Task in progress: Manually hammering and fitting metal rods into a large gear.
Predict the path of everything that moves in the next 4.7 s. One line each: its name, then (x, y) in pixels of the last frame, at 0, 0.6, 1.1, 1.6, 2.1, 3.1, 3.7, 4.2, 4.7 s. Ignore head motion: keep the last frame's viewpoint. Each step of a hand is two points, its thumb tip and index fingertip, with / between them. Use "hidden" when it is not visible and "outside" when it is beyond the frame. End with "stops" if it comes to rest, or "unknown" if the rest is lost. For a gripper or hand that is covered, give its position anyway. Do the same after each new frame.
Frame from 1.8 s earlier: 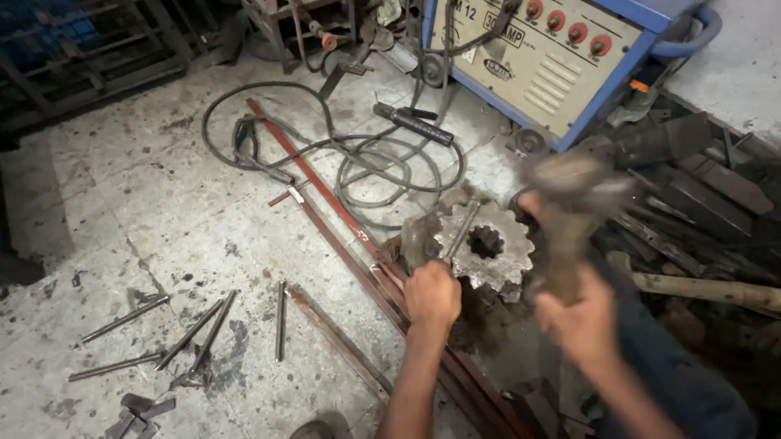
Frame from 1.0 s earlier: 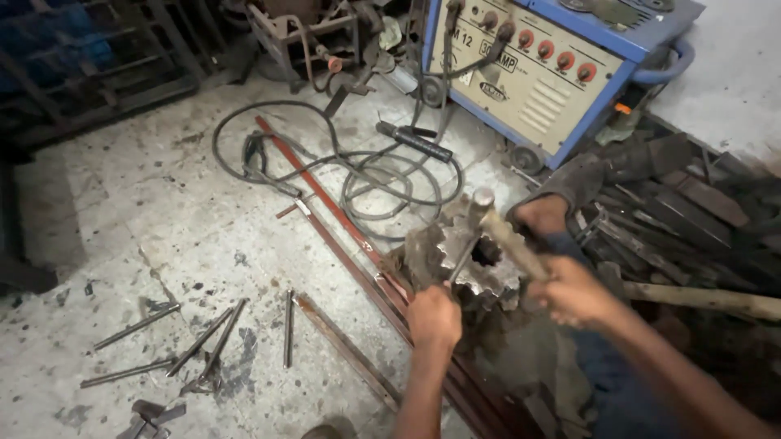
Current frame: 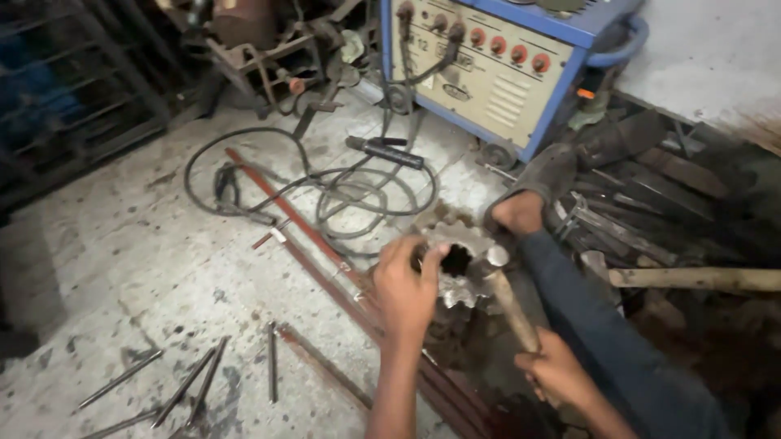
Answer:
wooden-handled hammer: (511, 307) (509, 309) (511, 309) (509, 307) (509, 307) (508, 310) (507, 310) (506, 306) (549, 244)
short steel rod: (420, 257) (464, 270) (430, 281) (428, 271) (436, 274) (430, 276) (433, 270) (431, 267) (425, 263)
left hand: (442, 245)/(423, 241) (467, 301)/(438, 279) (448, 310)/(452, 313) (434, 290)/(443, 283) (435, 277)/(447, 273) (430, 281)/(433, 278) (429, 290)/(431, 276) (428, 287)/(434, 287) (421, 287)/(408, 291)
right hand: (518, 361)/(514, 340) (514, 358)/(512, 346) (508, 352)/(510, 344) (507, 353)/(510, 347) (505, 353)/(509, 348) (504, 356)/(507, 352) (503, 355)/(506, 349) (502, 353)/(504, 345) (535, 305)/(539, 252)

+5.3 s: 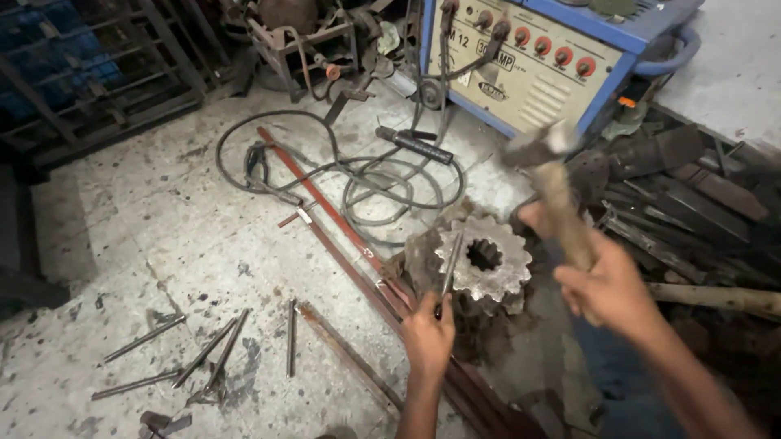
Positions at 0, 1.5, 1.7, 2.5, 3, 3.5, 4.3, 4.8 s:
wooden-handled hammer: (560, 210) (515, 297) (512, 298) (515, 298) (515, 303) stops
short steel rod: (449, 272) (402, 291) (454, 249) (469, 340) (463, 344) (432, 310) (482, 266) (482, 267)
left hand: (445, 295)/(437, 298) (415, 284)/(407, 282) (470, 239)/(453, 243) (418, 306)/(409, 303) (486, 367)/(470, 375) (449, 334)/(443, 323) (472, 269)/(489, 259) (473, 272)/(489, 258)
right hand: (558, 273)/(554, 228) (523, 345)/(522, 337) (520, 348)/(519, 337) stops

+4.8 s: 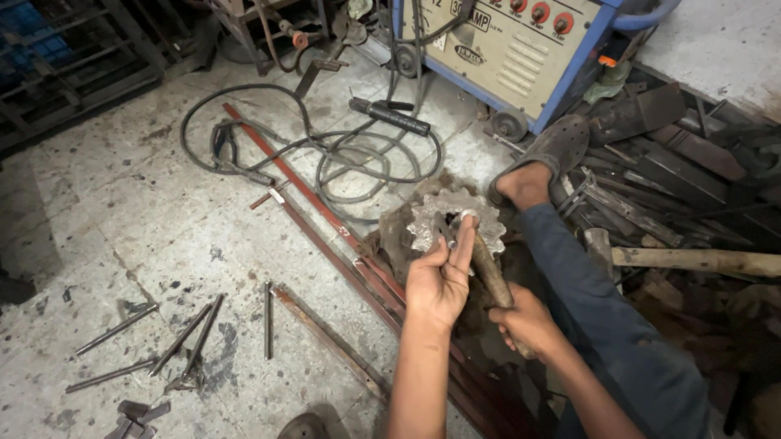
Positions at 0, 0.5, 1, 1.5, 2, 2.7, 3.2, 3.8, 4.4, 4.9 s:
wooden-handled hammer: (489, 271) (487, 270) (485, 267) (507, 211) (490, 247) (489, 254) (492, 254) (491, 255) stops
short steel rod: (442, 230) (436, 246) (420, 237) (422, 229) (422, 227) (236, 375) (145, 323) stops
short steel rod: (269, 321) (269, 321) (269, 321) (269, 321) (269, 321) (269, 321) (269, 321) (270, 323) (383, 303) (444, 252)
left hand: (441, 237)/(458, 223) (428, 255)/(442, 247) (418, 270)/(415, 282) (421, 257)/(420, 264) (416, 256)/(415, 266) (238, 364)/(241, 366) (245, 339)/(231, 333) (271, 336)/(287, 337) (395, 301)/(397, 293) (458, 281)/(451, 267)
right hand: (490, 315)/(490, 303) (491, 315)/(489, 301) (483, 307)/(487, 301) (531, 242)/(513, 254) (495, 252)/(491, 274) (496, 270)/(498, 292) (502, 267)/(504, 293) (501, 267)/(501, 292) (503, 273)/(506, 298) (496, 274)/(491, 299)

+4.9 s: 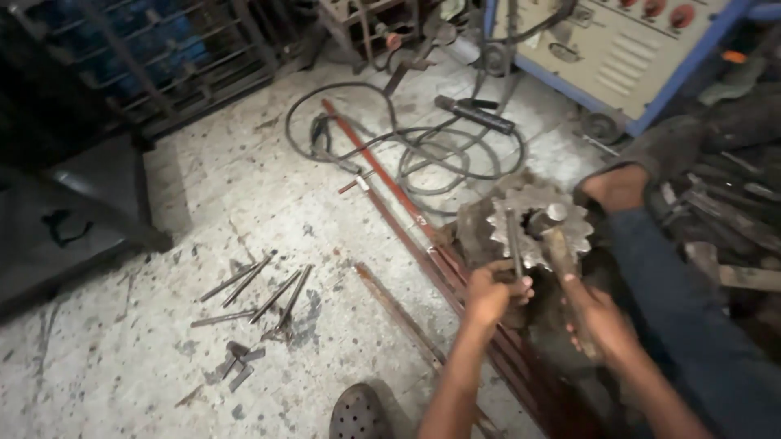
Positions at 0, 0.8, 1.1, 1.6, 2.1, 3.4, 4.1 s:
wooden-handled hammer: (565, 263) (560, 265) (561, 266) (561, 265) (561, 266) (610, 183) (554, 218)
short steel rod: (515, 250) (516, 227) (514, 228) (514, 227) (512, 228) (511, 216) (504, 222)
left hand: (527, 280)/(520, 266) (512, 236)/(518, 229) (510, 237)/(519, 229) (512, 236)/(524, 229) (510, 238)/(522, 229) (497, 247)/(487, 245) (486, 254)/(483, 272)
right hand: (570, 277)/(562, 304) (569, 274)/(558, 302) (570, 274)/(560, 303) (569, 274)/(560, 305) (569, 275)/(560, 304) (620, 213)/(600, 244) (563, 239)/(563, 266)

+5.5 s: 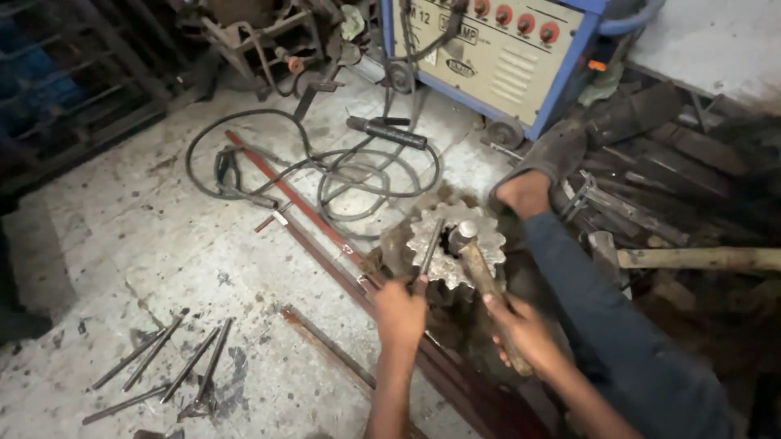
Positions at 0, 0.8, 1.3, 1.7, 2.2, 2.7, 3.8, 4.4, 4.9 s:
wooden-handled hammer: (483, 280) (464, 228) (472, 244) (484, 284) stops
short steel rod: (430, 251) (413, 240) (413, 247) (420, 248) (426, 243) (426, 245) (428, 245) (433, 255) (440, 251)
left hand: (421, 277)/(411, 276) (415, 280)/(410, 285) (415, 269)/(411, 282) (420, 268)/(431, 277) (418, 246)/(430, 243) (417, 243)/(427, 249) (427, 255)/(441, 256) (424, 250)/(425, 254) (433, 253)/(432, 256)
right hand: (490, 296)/(485, 309) (474, 241)/(481, 269) (479, 262)/(478, 269) (495, 303)/(486, 308) (496, 295)/(488, 318) stops

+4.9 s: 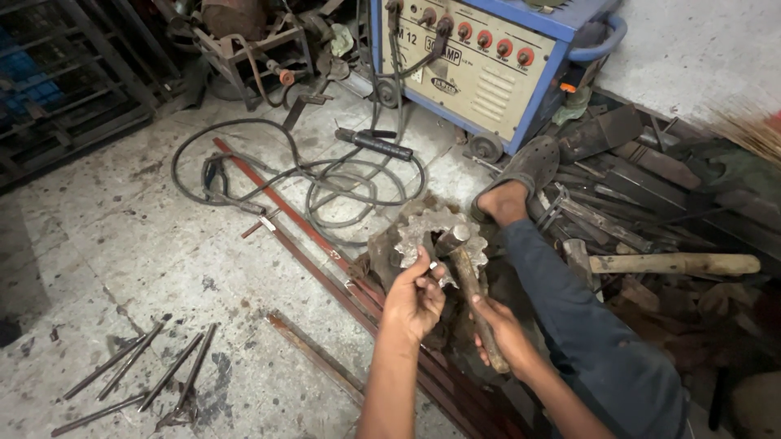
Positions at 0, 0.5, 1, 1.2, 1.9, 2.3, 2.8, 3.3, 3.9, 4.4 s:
wooden-handled hammer: (470, 285) (469, 286) (469, 285) (469, 285) (466, 285) (464, 270) (450, 260) (534, 185) (454, 220) (474, 233)
short steel rod: (430, 251) (427, 252) (423, 248) (423, 247) (413, 251) (418, 239) (413, 249) (415, 241) (410, 249) (401, 258)
left hand: (423, 252)/(422, 256) (415, 249)/(419, 252) (415, 249)/(428, 257) (417, 253)/(423, 253) (408, 276)/(421, 279) (406, 268)/(398, 283) (407, 275)/(405, 277) (404, 272)/(403, 280) (399, 285)/(399, 291) (405, 261)/(392, 266)
right hand: (478, 295)/(470, 317) (477, 294)/(470, 317) (477, 294)/(469, 316) (477, 293)/(469, 315) (474, 291)/(468, 313) (475, 291)/(472, 303) (458, 278)/(456, 290) (530, 235)/(510, 236) (460, 245)/(457, 241) (482, 248)/(473, 264)

